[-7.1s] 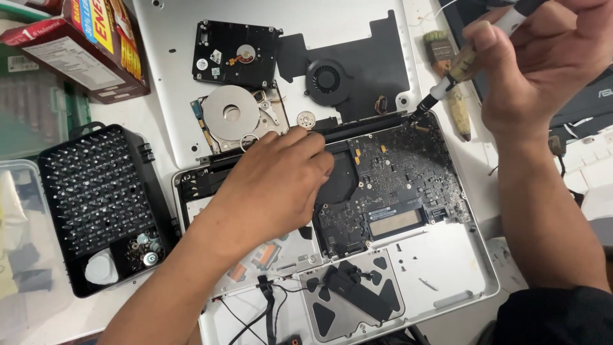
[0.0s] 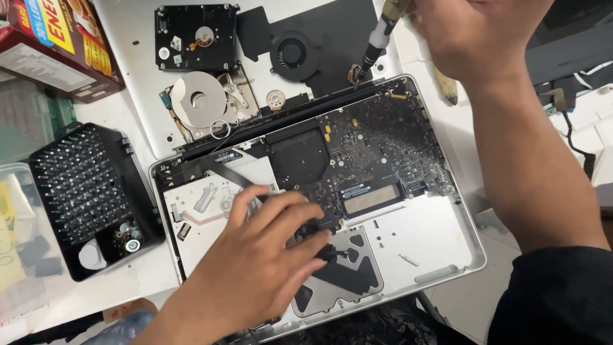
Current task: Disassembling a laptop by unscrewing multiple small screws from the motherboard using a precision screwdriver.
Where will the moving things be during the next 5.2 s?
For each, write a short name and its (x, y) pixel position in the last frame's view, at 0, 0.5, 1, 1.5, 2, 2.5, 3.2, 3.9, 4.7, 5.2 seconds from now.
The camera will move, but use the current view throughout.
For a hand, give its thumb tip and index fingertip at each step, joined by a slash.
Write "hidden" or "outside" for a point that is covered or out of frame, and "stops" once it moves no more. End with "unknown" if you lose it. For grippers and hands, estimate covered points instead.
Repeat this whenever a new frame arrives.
precision screwdriver with taped handle: hidden hidden hidden (492, 173) (477, 172) (475, 178) (494, 248) (590, 240) (563, 235) (559, 234)
left hand: (321, 265)/(327, 240) (323, 273)/(327, 241) (340, 271)/(326, 254) (366, 296)/(346, 247) (366, 297)/(348, 256) (378, 300)/(368, 267) (380, 291)/(371, 271) (408, 276)/(418, 269) (378, 281)/(381, 296) (391, 279)/(390, 290)

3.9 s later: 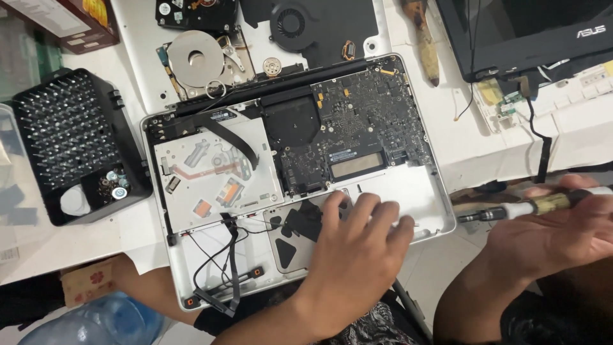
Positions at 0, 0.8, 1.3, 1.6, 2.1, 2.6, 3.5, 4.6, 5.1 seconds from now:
precision screwdriver with taped handle: (550, 203) (527, 203) (524, 201) (523, 201) (526, 202) (497, 205) (491, 214) (442, 26) outside
left hand: (392, 231)/(402, 224) (364, 238)/(365, 253) (376, 236)/(374, 248) (370, 234)/(370, 246) (359, 237)/(367, 251) (379, 238)/(380, 233) (367, 237)/(385, 243) (291, 124)/(281, 109) (301, 114)/(304, 87)
right hand: (605, 194)/(602, 178) (578, 189)/(594, 174) (569, 188)/(595, 169) (571, 188)/(595, 178) (576, 191)/(598, 182) (544, 191)/(571, 190) (535, 209)/(573, 207) outside outside

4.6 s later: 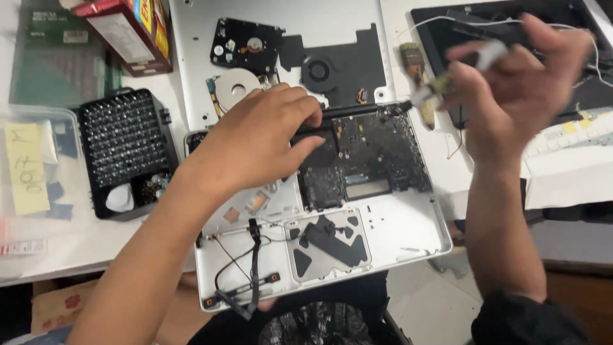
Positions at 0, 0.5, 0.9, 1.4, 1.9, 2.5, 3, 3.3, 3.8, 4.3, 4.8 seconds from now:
precision screwdriver with taped handle: (444, 83) (374, 59) (375, 65) (374, 68) (370, 70) (366, 72) (381, 71) stops
left hand: (322, 146)/(313, 134) (324, 141)/(326, 121) (320, 147)/(330, 116) (322, 147)/(330, 117) (324, 147)/(330, 116) (341, 123)/(345, 95) (396, 98)/(372, 83) (383, 96)/(380, 87) (386, 97)/(372, 79) (395, 100)/(380, 73) (381, 96)/(386, 85)
right hand: (461, 59)/(522, 39) (377, 39)/(411, 5) (379, 49)/(413, 12) (375, 65)/(412, 17) (379, 62)/(400, 29) (374, 69)/(391, 38) (396, 38)/(405, 41) (395, 31)/(403, 35) (388, 29)/(400, 32) (395, 25)/(408, 26) (398, 23)/(411, 28)

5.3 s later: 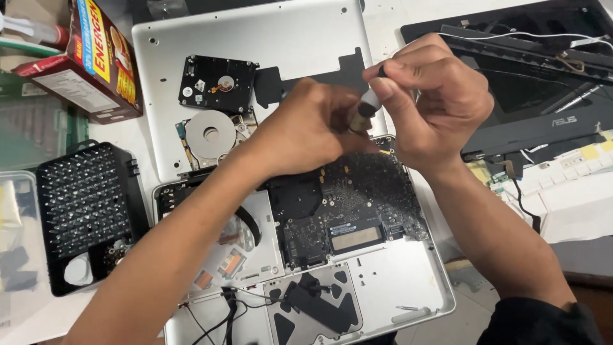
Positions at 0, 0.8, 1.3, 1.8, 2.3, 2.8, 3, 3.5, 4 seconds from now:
precision screwdriver with taped handle: (362, 119) (364, 119) (360, 119) (358, 119) (345, 119) (357, 113) (357, 114) (366, 107) (381, 102)
left hand: (377, 148)/(360, 140) (379, 149)/(370, 146) (369, 143)/(368, 143) (366, 150)/(371, 129) (372, 143)/(352, 132) (346, 152)/(336, 148) (298, 187)/(290, 189) (283, 179)/(293, 196) (286, 184)/(294, 197)
right hand: (375, 77)/(390, 82) (384, 74)/(400, 79) (378, 75)/(394, 80) (376, 80)/(393, 82) (369, 86)/(387, 88) (402, 56)/(413, 67) (399, 55)/(414, 67) (411, 47)/(429, 60) (435, 40)/(454, 52)

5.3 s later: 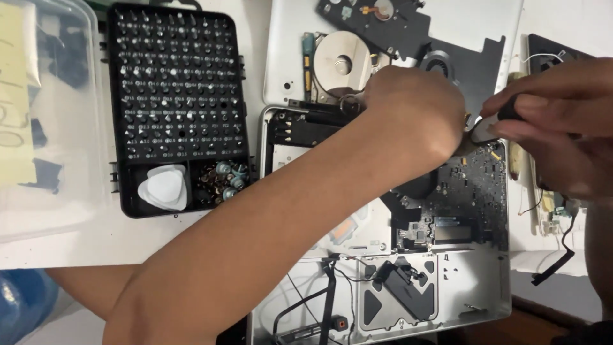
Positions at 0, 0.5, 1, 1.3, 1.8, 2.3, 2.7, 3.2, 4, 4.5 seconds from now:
precision screwdriver with taped handle: (474, 137) (499, 132) (570, 123) (561, 154) (560, 192) (552, 253) (579, 282) (582, 290) (585, 287) (595, 287)
tiny dark screw: hidden hidden hidden (479, 195) (507, 226) (534, 256) outside outside outside outside
left hand: (426, 143)/(432, 138) (416, 150)/(435, 157) (454, 180)/(452, 178) (438, 168)/(429, 175) (424, 163)/(417, 165) (424, 167)/(416, 170) (455, 203)/(444, 216) (496, 274)/(490, 286) (501, 262)/(487, 266) (545, 229)/(532, 217)
right hand: (488, 113)/(488, 105) (502, 120)/(501, 105) (611, 91)/(603, 93) outside outside outside/(598, 246) outside outside outside outside

